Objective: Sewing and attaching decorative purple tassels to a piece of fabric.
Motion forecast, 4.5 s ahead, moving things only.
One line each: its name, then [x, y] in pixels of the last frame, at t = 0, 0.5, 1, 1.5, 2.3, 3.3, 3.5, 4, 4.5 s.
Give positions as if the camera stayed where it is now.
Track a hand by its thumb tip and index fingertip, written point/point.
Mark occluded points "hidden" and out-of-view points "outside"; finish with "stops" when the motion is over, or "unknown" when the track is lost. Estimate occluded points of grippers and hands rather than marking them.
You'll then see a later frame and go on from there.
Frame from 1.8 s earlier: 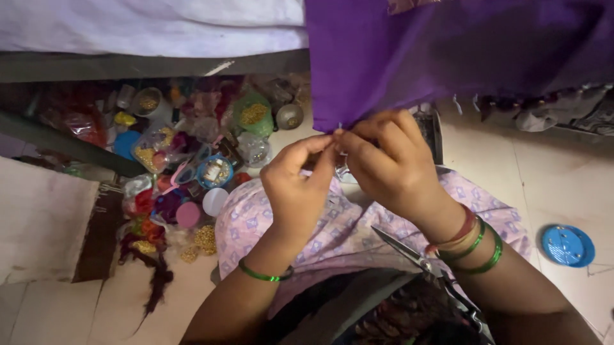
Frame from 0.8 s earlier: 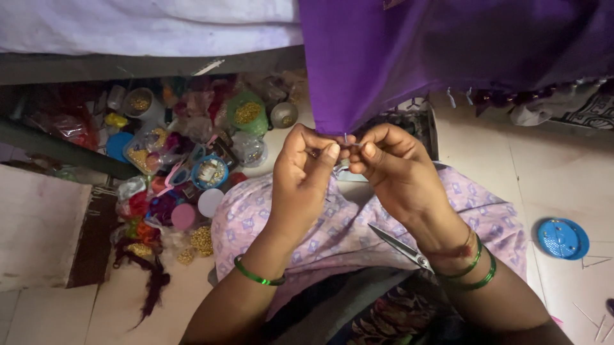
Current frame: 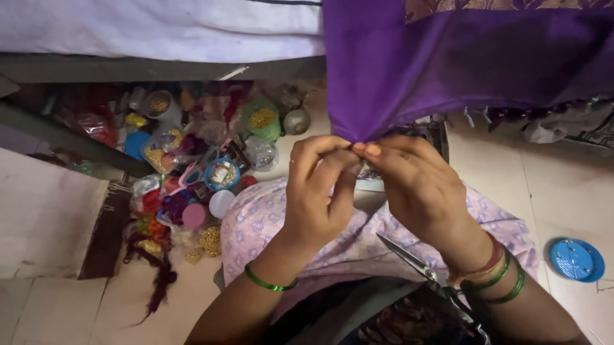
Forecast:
black-handled metal scissors: [434, 278] [434, 278] [434, 278] [434, 278] [484, 300] [438, 258] [429, 260] stops
needle with light blue thread: [361, 153] [355, 148] [367, 152] [347, 143] [352, 142] [429, 221] [428, 217] [395, 187] [347, 151]
left hand: [355, 166]/[355, 154] [356, 158]/[351, 151] [358, 161]/[356, 159] [338, 130]/[333, 135] [352, 143]/[352, 142] [415, 208]/[418, 208] [411, 232]/[415, 232] [342, 124]/[338, 114] [338, 142]/[337, 140]
right hand: [379, 157]/[374, 145] [372, 156]/[366, 144] [384, 157]/[380, 156] [428, 256]/[429, 239] [480, 337]/[484, 315] [449, 269]/[432, 244] [455, 204]/[435, 196] [404, 184]/[404, 170] [350, 149]/[351, 144]

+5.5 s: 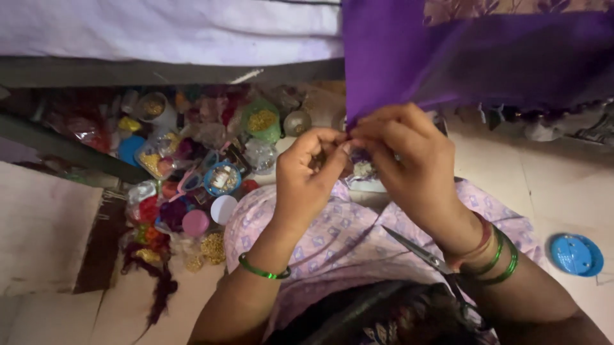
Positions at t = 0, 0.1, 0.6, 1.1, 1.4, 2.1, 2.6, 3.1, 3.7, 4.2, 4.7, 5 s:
purple fabric with gold border: [470, 58] [472, 58] [460, 64] [458, 67] [461, 63] [469, 67] [472, 66] [466, 66] stops
needle with light blue thread: [349, 144] [349, 148] [343, 168] [341, 180] [346, 166] [340, 157] [348, 156] [346, 159] [350, 160] [355, 156] [348, 173] [346, 157]
left hand: [343, 150]/[343, 141] [343, 148]/[344, 139] [341, 149]/[344, 142] [339, 162]/[342, 157] [335, 156]/[340, 159] [334, 163]/[336, 153] [336, 159]/[340, 155] [340, 159]/[342, 153] [329, 151]/[334, 150] [332, 155]/[336, 152] [338, 159]/[343, 159] [340, 162]/[341, 159]
right hand: [367, 143]/[365, 126] [363, 155]/[359, 145] [341, 204]/[336, 206] [354, 226]/[345, 215] [366, 206]/[359, 194] [356, 158]/[338, 141] [357, 159]/[354, 153] [356, 166]/[355, 162] [365, 176]/[361, 155] [420, 218]/[422, 208] [378, 191]/[376, 177] [365, 154]/[362, 147]

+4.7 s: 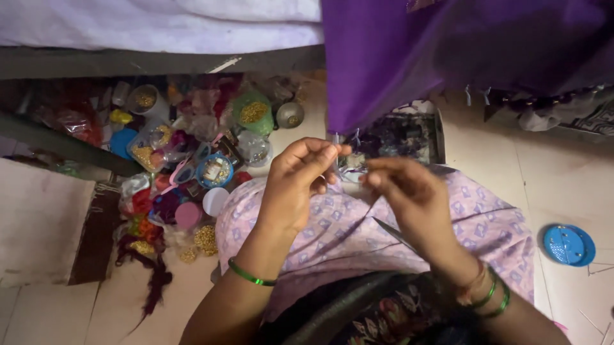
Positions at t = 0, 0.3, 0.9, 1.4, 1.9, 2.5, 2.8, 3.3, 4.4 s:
needle with light blue thread: [342, 165] [338, 149] [323, 132] [337, 145] [332, 147] [336, 146] [334, 150] [335, 153] [335, 142]
left hand: [330, 152]/[336, 151] [333, 154]/[334, 151] [322, 153]/[324, 139] [323, 149]/[324, 147] [316, 147]/[320, 148] [316, 146]/[320, 148] [321, 152]/[325, 153] [325, 154]/[329, 152] [324, 146]/[329, 146]
right hand: [372, 183]/[370, 168] [358, 145]/[354, 138] [348, 151]/[324, 125] [356, 139]/[357, 134] [352, 155]/[353, 148] [377, 148]/[381, 142] [350, 151]/[354, 144] [345, 164]/[335, 143] [358, 148]/[347, 139]

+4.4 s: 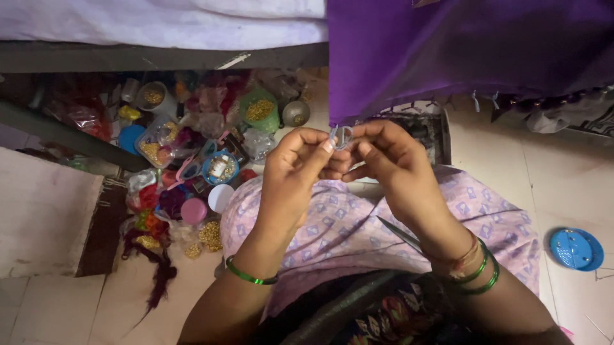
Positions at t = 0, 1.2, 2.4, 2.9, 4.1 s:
purple fabric with gold border: [459, 50] [452, 54] [455, 58] [454, 57] [450, 60]
right hand: [362, 145]/[351, 135] [357, 145]/[347, 129] [341, 155]/[342, 144] [371, 152]/[368, 147] [390, 160]/[367, 131]

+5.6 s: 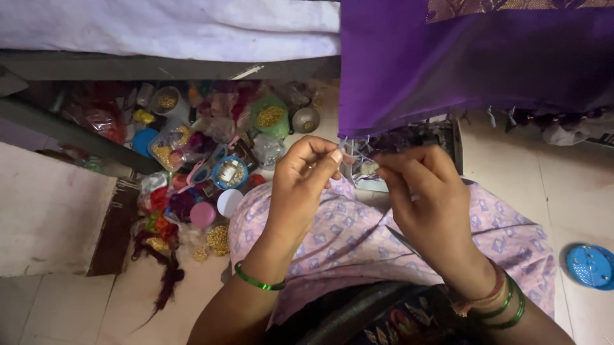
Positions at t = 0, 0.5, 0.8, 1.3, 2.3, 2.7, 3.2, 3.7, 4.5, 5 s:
needle with light blue thread: [352, 155] [352, 154] [352, 155] [345, 153] [343, 155] [363, 160] [394, 147] [350, 164] [350, 156] [345, 156]
right hand: [384, 169]/[381, 158] [385, 173]/[383, 165] [384, 175]/[383, 166] [355, 159]/[355, 144] [394, 189]/[386, 180] [379, 153]/[376, 146] [459, 153]/[458, 157] [396, 243]/[387, 234] [360, 168]/[362, 162] [363, 178]/[351, 167]

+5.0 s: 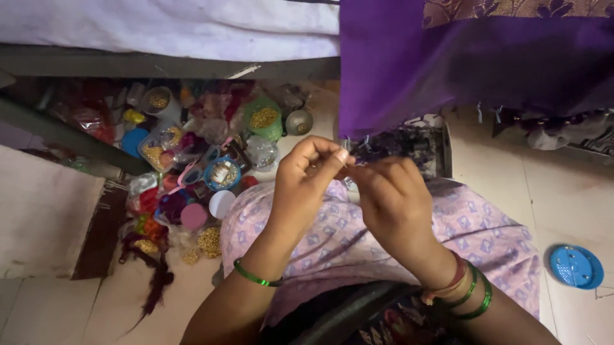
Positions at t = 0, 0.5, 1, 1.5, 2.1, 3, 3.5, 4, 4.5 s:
purple fabric with gold border: [466, 59] [469, 61] [468, 54] [470, 61] [469, 57] [476, 50] [466, 53] [466, 55] [468, 57]
needle with light blue thread: [347, 155] [349, 153] [354, 153] [351, 156] [346, 152] [360, 173] [377, 161] [361, 160] [363, 151]
left hand: [344, 154]/[343, 153] [340, 155]/[342, 158] [344, 162]/[343, 156] [342, 162]/[344, 157] [335, 152]/[340, 156] [354, 159]/[363, 155] [334, 149]/[333, 149] [340, 149]/[343, 139] [345, 149]/[348, 148]
right hand: [364, 177]/[354, 166] [350, 147]/[354, 147] [373, 145]/[373, 137] [365, 162]/[361, 152] [355, 159]/[348, 145] [363, 206]/[352, 192] [422, 171]/[422, 167] [397, 176]/[395, 161] [384, 149]/[381, 137]

